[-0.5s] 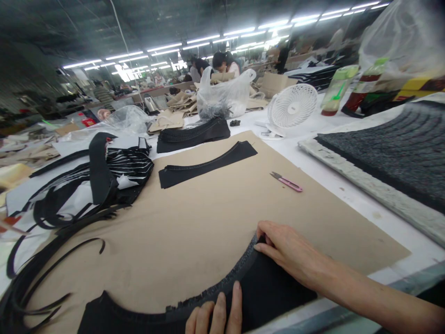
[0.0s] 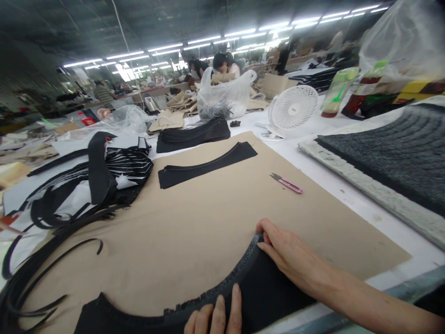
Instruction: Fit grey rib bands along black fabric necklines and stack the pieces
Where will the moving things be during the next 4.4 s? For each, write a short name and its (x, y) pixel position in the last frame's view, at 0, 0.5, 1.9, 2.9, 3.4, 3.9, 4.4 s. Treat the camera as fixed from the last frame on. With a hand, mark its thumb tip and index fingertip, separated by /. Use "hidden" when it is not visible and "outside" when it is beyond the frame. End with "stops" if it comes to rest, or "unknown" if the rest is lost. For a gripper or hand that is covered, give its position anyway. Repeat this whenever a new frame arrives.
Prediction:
black fabric neckline piece with grey edging: (204, 312) (197, 327) outside outside outside outside (183, 333)
right hand: (265, 242)/(260, 240) (262, 243)/(263, 250) (164, 300)/(165, 314) (171, 318)/(167, 314) (173, 317)/(168, 315) (180, 321)/(170, 314) (182, 317)/(175, 322)

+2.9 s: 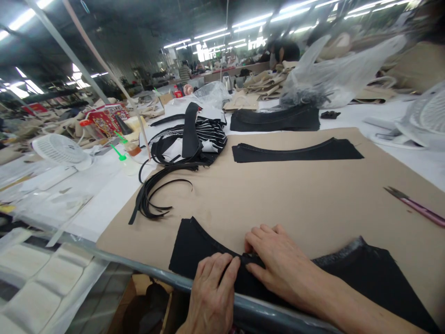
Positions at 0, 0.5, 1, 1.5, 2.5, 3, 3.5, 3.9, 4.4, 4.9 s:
left hand: (227, 276)/(240, 259) (233, 271)/(244, 255) (241, 268)/(248, 259) (241, 266)/(251, 263) (241, 265)/(257, 263) (242, 265)/(259, 263) (240, 266)/(253, 261) (230, 264)/(241, 254) (229, 264)/(241, 257) (223, 270)/(240, 252)
right hand: (254, 263)/(250, 257) (256, 263)/(252, 259) (263, 269)/(254, 259) (264, 267)/(258, 267) (263, 267)/(255, 274) (262, 268)/(252, 272) (267, 264)/(246, 256) (265, 268)/(240, 261) (266, 260)/(237, 261) (268, 266)/(236, 271)

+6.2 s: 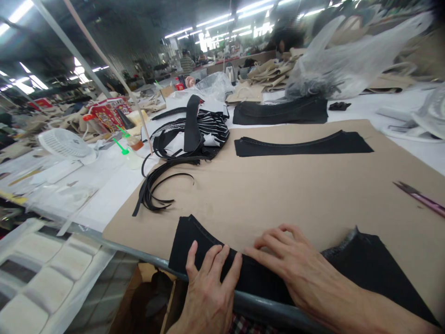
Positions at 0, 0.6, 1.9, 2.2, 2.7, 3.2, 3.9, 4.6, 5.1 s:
black fabric neckline piece with grey edging: (266, 279) (266, 279) (275, 283) stops
left hand: (237, 278)/(243, 255) (230, 277)/(242, 256) (227, 276)/(247, 263) (258, 270)/(274, 254) (256, 264)/(270, 263) (259, 263)/(275, 264) (266, 268)/(276, 263) (249, 278)/(265, 258) (252, 278)/(266, 259)
right hand: (277, 264)/(246, 256) (272, 270)/(247, 267) (274, 272)/(273, 260) (281, 267)/(278, 262) (285, 267)/(278, 268) (287, 266)/(278, 270) (289, 268)/(278, 272) (291, 273)/(275, 270) (290, 269)/(280, 274)

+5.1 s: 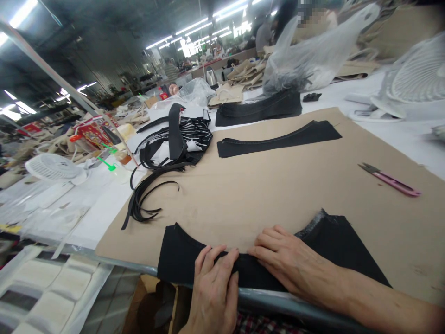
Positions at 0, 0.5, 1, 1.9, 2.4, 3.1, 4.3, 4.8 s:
black fabric neckline piece with grey edging: (250, 273) (254, 273) (256, 272) (256, 274) (262, 274) (261, 275) stops
left hand: (229, 272)/(239, 253) (244, 260)/(252, 259) (246, 260)/(252, 256) (244, 262)/(255, 251) (250, 263)/(269, 254) (256, 273)/(269, 255) (244, 265)/(252, 270) (243, 263)/(251, 267)
right hand: (261, 259)/(253, 265) (262, 258)/(257, 262) (261, 256)/(259, 262) (271, 258)/(261, 256) (276, 256)/(270, 262) (279, 265)/(275, 268) (261, 261)/(259, 267) (261, 262)/(263, 269)

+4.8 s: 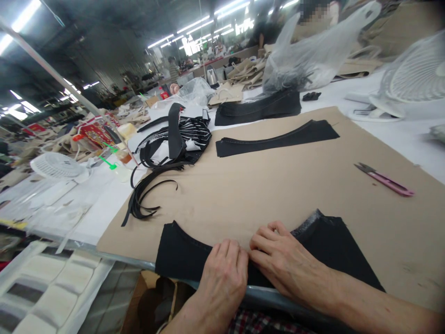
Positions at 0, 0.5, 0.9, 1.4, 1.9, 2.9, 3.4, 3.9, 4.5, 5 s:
black fabric neckline piece with grey edging: (250, 272) (247, 271) (249, 271) (246, 271) (245, 271) (242, 271) (240, 271) (242, 273) (238, 265) (242, 265)
left hand: (236, 259)/(244, 263) (235, 255)/(242, 262) (235, 256)/(244, 260) (232, 255)/(242, 262) (229, 255)/(241, 258) (224, 269)/(239, 254) (219, 267)/(230, 251) (245, 288)/(239, 259) (208, 252)/(221, 245) (242, 254)/(256, 248)
right hand: (254, 258)/(255, 265) (256, 259)/(254, 265) (256, 260)/(254, 265) (260, 262)/(251, 263) (259, 264)/(250, 264) (258, 266)/(249, 265) (261, 267)/(250, 266) (257, 270)/(242, 265) (268, 253)/(261, 242) (266, 247)/(261, 247)

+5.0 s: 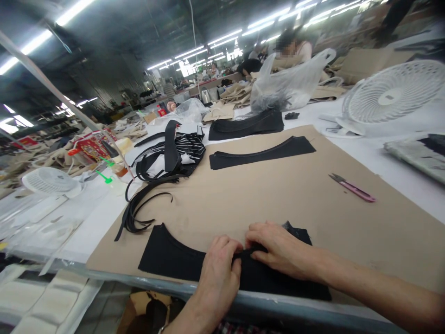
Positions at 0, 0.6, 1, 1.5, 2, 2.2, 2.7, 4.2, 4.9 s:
left hand: (234, 261)/(245, 255) (239, 264)/(250, 256) (236, 283)/(249, 259) (241, 278)/(253, 256) (243, 266)/(256, 249) (255, 259)/(265, 247) (259, 266)/(272, 251) (263, 267)/(277, 251) (266, 264)/(283, 245)
right hand: (255, 253)/(250, 253) (258, 252)/(257, 260) (261, 255)/(261, 263) (264, 258)/(263, 263) (273, 258)/(268, 258) (275, 258)/(271, 256) (283, 251)/(282, 258) (296, 247)/(287, 250) (302, 245)/(297, 251)

